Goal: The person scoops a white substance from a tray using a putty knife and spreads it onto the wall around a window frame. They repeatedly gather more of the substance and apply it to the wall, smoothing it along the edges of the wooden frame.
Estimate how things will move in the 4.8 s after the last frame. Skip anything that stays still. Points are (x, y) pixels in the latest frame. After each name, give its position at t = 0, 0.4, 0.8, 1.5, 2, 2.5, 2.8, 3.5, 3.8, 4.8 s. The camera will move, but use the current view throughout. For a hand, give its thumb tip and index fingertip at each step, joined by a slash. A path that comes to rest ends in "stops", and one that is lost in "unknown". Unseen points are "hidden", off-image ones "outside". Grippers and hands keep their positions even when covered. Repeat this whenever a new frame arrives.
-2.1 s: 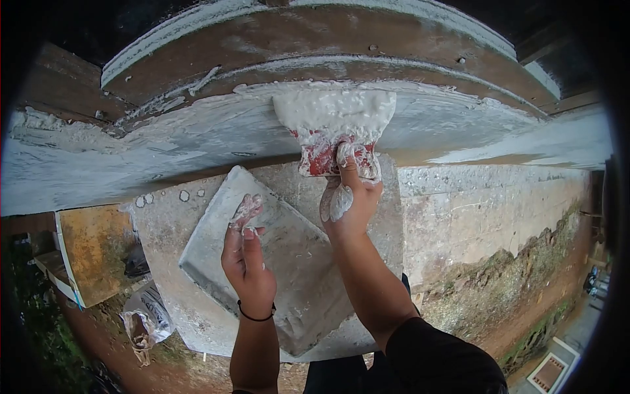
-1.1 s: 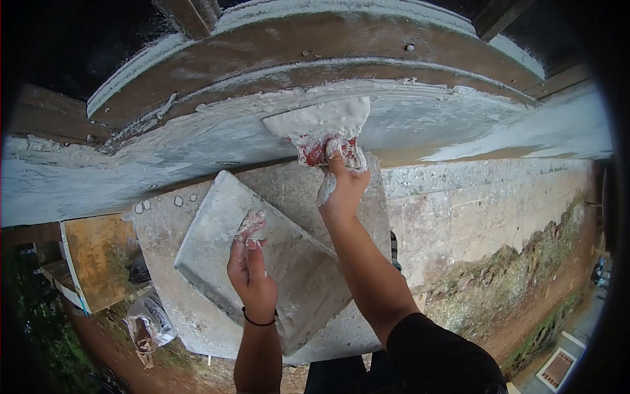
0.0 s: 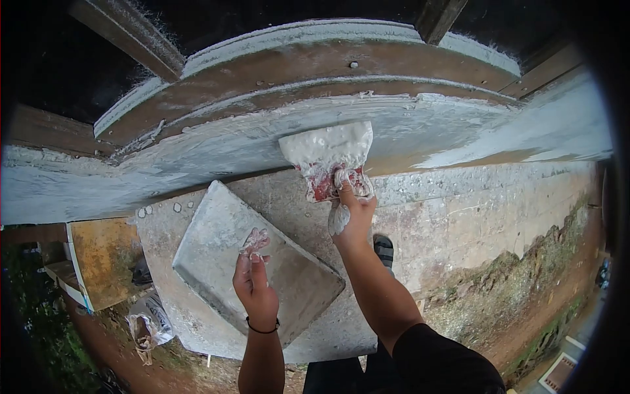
red putty knife: (331, 160) (330, 138) (310, 135) (332, 140) (352, 142) (379, 134) (414, 145) (409, 140) (419, 140) (426, 145)
left hand: (254, 254)/(260, 240) (269, 254)/(275, 239) (268, 263)/(271, 248) (286, 260)/(293, 246) (301, 255)/(301, 238) (318, 247)/(316, 227) (333, 240)/(332, 224) (360, 230)/(356, 217) (370, 224)/(364, 211) (369, 225)/(366, 215)
right hand: (342, 178)/(348, 170) (344, 161)/(346, 156) (320, 163)/(320, 153) (342, 164)/(347, 156) (356, 161)/(365, 153) (388, 155)/(394, 149) (422, 166)/(433, 158) (421, 160)/(422, 156) (434, 162)/(434, 154) (441, 161)/(435, 152)

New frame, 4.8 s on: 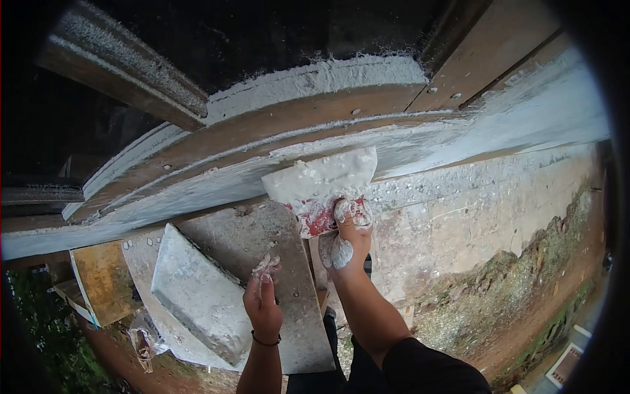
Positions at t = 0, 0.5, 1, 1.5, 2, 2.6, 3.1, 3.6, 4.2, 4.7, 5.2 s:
red putty knife: (326, 190) (335, 192) (346, 207) (338, 172) (331, 205) (298, 238) (339, 195) (381, 186) (375, 197) (301, 212) (344, 199)
left hand: (264, 278)/(270, 264) (265, 238)/(258, 224) (292, 209)/(280, 203) (280, 278)/(273, 279) (284, 282)/(275, 281) (284, 276)/(275, 272) (289, 271)/(281, 269) (283, 250)/(273, 247) (270, 234)/(261, 230) (260, 256)/(250, 253) (262, 251)/(252, 248)
right hand: (341, 209)/(342, 194) (347, 212)/(355, 201) (351, 230)/(357, 219) (343, 199)/(360, 178) (358, 227)/(366, 206) (329, 190)/(306, 193) (359, 155)/(339, 160) (400, 160)/(368, 164) (387, 180)/(373, 173) (337, 217)/(331, 200) (367, 221)/(366, 196)

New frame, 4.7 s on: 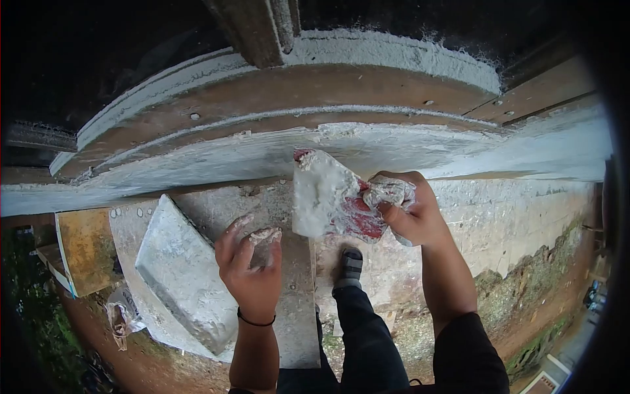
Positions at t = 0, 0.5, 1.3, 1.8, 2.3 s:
red putty knife: (340, 198) (383, 191) (393, 164) (419, 195) (451, 247)
left hand: (274, 242)/(264, 237) (279, 236)/(268, 232) (298, 215)/(290, 205) (322, 216)/(317, 206) (306, 280)/(299, 274)
right hand: (382, 208)/(371, 190) (403, 218)/(407, 191) (407, 194)/(414, 166) (430, 226)/(438, 194) (473, 260)/(468, 251)

